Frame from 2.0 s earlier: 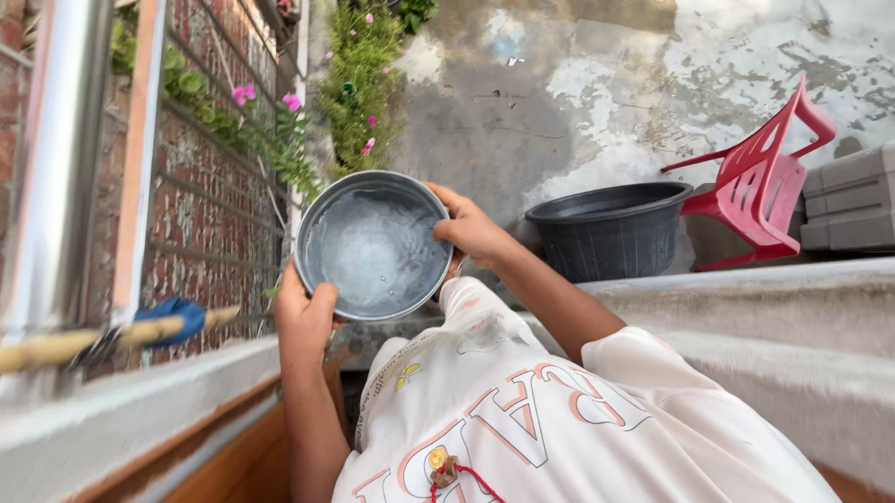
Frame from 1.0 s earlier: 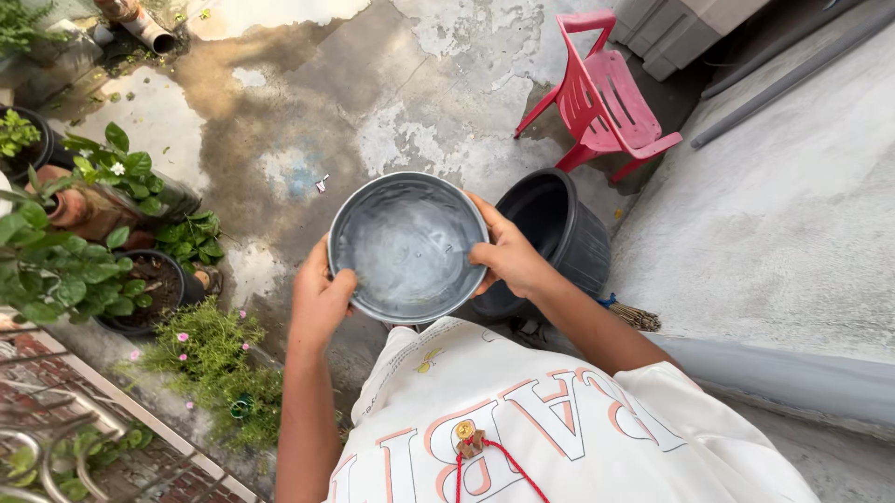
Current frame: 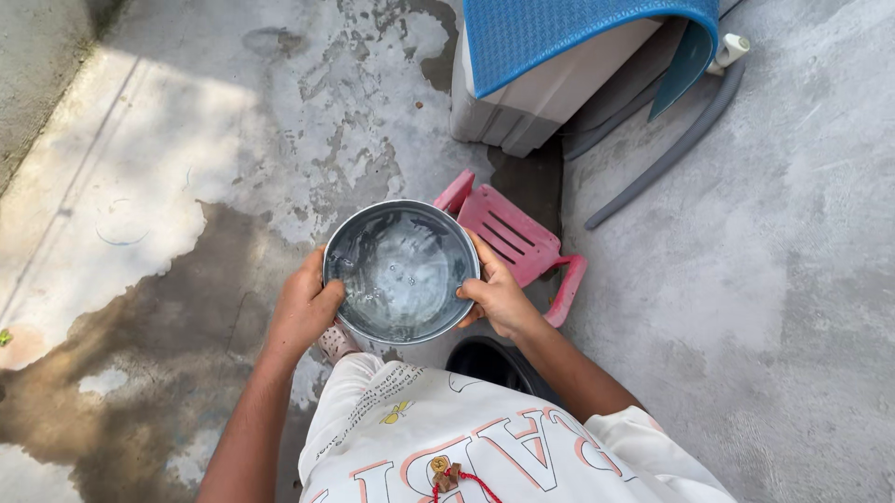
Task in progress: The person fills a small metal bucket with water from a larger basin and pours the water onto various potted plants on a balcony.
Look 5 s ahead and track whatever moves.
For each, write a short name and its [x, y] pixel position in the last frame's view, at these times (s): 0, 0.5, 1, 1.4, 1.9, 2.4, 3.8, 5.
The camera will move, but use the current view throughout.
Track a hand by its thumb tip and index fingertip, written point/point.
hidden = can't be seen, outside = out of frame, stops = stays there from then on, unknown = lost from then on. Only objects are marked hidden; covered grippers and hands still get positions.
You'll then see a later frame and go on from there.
small round gray bucket: [401, 272] [339, 73] outside outside outside outside outside outside
left hand: [336, 285]/[339, 249] [272, 63]/[281, 45] outside outside outside outside outside outside
right hand: [461, 291]/[461, 228] [387, 92]/[395, 52] outside outside outside outside outside outside

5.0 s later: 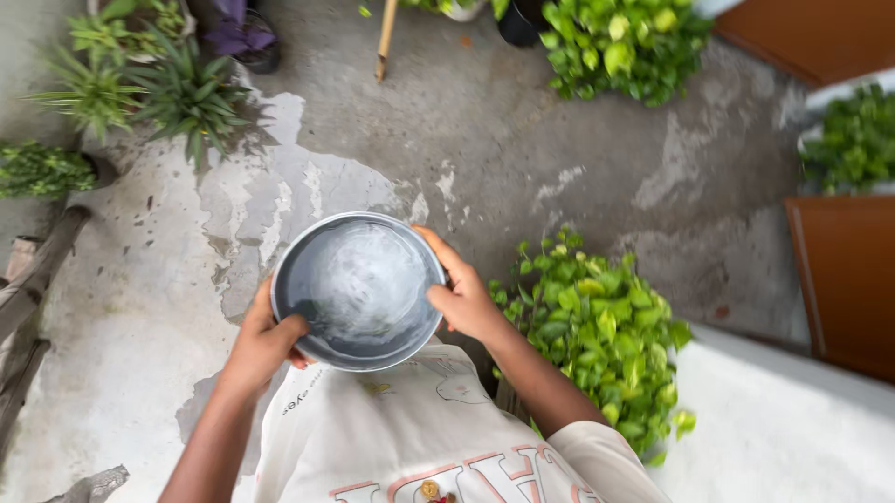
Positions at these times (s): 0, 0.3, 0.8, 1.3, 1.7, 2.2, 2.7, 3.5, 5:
small round gray bucket: [358, 291] [320, 177] [199, 19] outside outside outside outside outside outside
left hand: [305, 326]/[291, 267] [266, 227]/[247, 177] [116, 53]/outside [127, 15]/outside outside [138, 9]/[138, 6] [161, 28]/[156, 24] [139, 1]/[142, 7] [198, 66]/[197, 66]
right hand: [433, 295]/[420, 228] [384, 162]/[368, 94] [249, 6]/outside outside outside outside outside outside outside

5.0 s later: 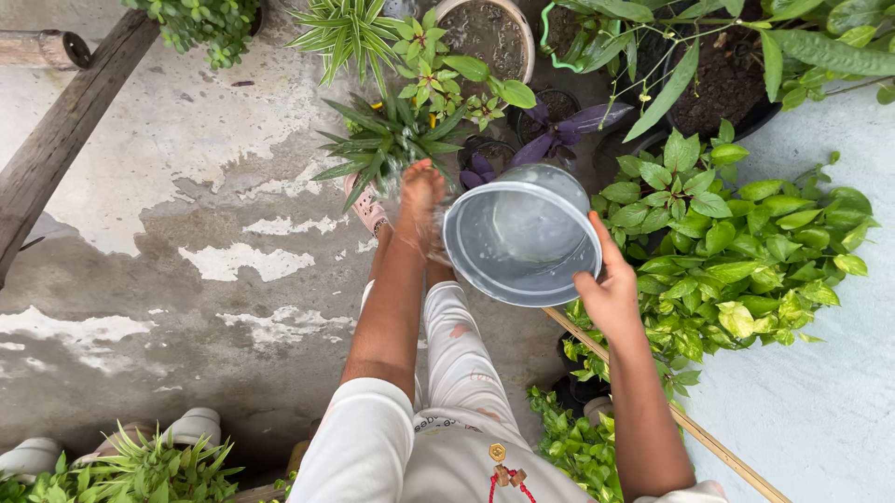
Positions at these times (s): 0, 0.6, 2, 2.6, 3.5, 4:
small round gray bucket: [523, 238] [502, 173] [354, 85] [307, 57] [318, 62] [429, 166]
left hand: [431, 168]/[431, 158] [382, 95]/[397, 93] [244, 30]/[246, 25] [181, 48]/[180, 39] [180, 46]/[172, 44] [210, 107]/[183, 111]
right hand: [579, 274]/[594, 213] [561, 219]/[582, 146] [437, 129]/[435, 18] [395, 91]/outside [393, 102]/outside [489, 205]/[506, 141]

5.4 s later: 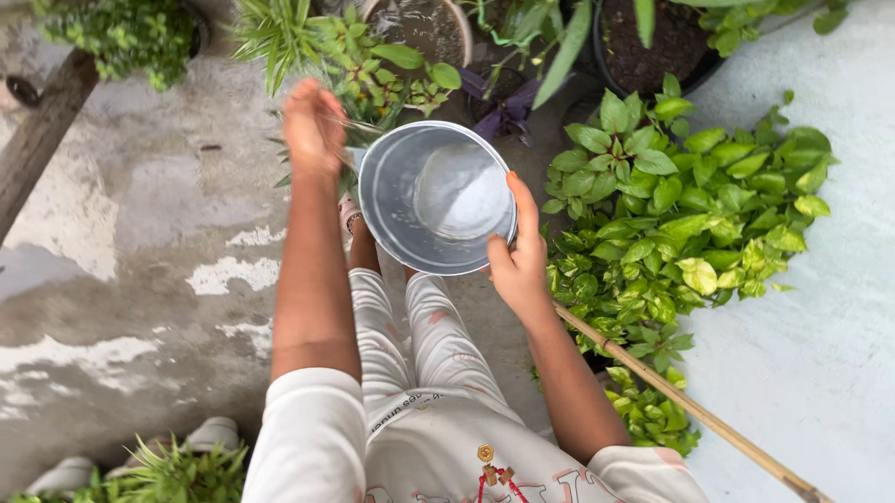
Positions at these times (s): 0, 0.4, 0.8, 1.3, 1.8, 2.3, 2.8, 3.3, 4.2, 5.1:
small round gray bucket: [438, 197] [511, 238] [600, 251] [706, 203] [803, 200] [797, 188] [776, 230] [625, 292] [662, 491] outside
left hand: [309, 80]/[314, 81] [369, 90]/[367, 83] [508, 172]/[513, 170] [561, 78]/[558, 67] unknown
right hand: [498, 239]/[517, 176] [552, 276]/[573, 229] [625, 288]/[655, 243] [719, 238]/[781, 195] [812, 255]/outside [841, 220]/[886, 173] [811, 275]/[857, 242] [638, 307]/[649, 275] outside outside

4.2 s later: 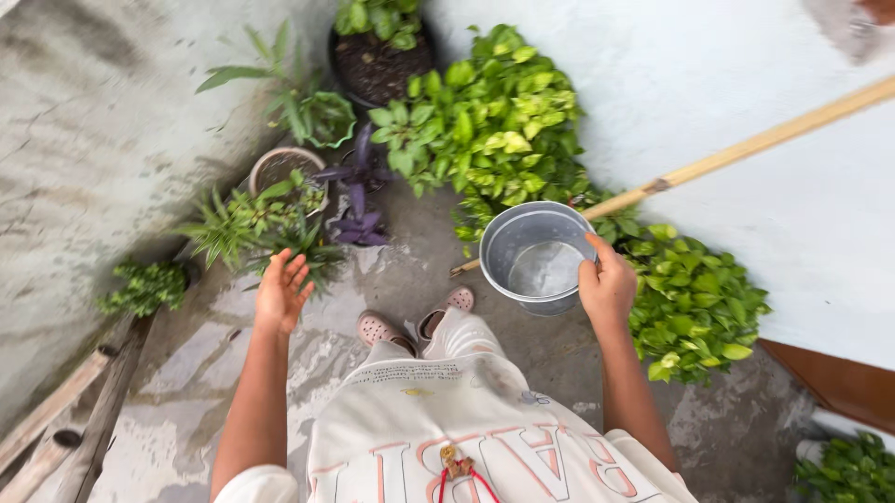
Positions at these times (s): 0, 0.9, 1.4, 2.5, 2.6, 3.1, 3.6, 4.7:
small round gray bucket: [538, 256] [664, 123] [768, 9] outside outside outside outside outside
left hand: [278, 255]/[291, 247] [561, 116]/[566, 129] [590, 83]/[597, 81] [608, 50]/[576, 52] [609, 54]/[586, 57] [604, 41]/[564, 26] [612, 40]/[594, 32] [540, 7]/outside
right hand: [588, 260]/[589, 235] [660, 187]/[693, 167] [732, 99]/[771, 65] outside outside outside outside outside

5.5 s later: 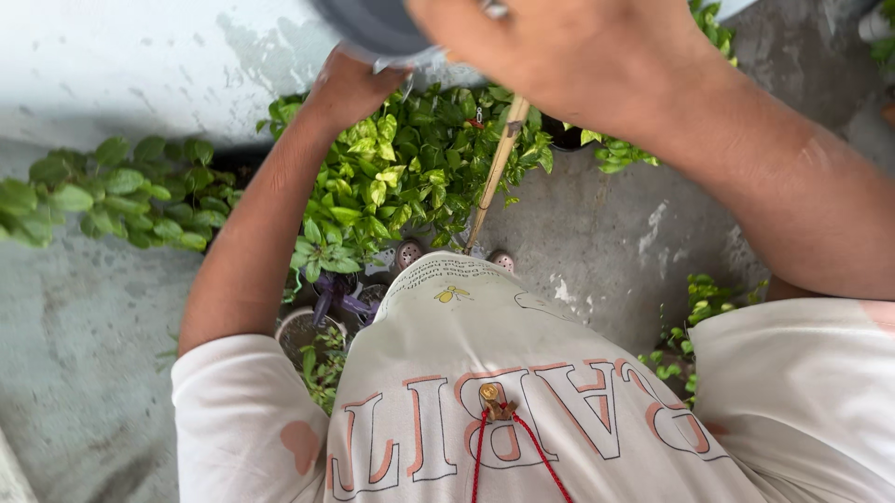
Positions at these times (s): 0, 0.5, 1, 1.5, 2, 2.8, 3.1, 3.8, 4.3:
small round gray bucket: [569, 128] [721, 124] [873, 326] outside outside outside outside outside outside
left hand: [402, 65]/[405, 47] [411, 184]/[403, 155] [723, 262]/[741, 198] [829, 415]/[848, 362] outside outside outside outside outside

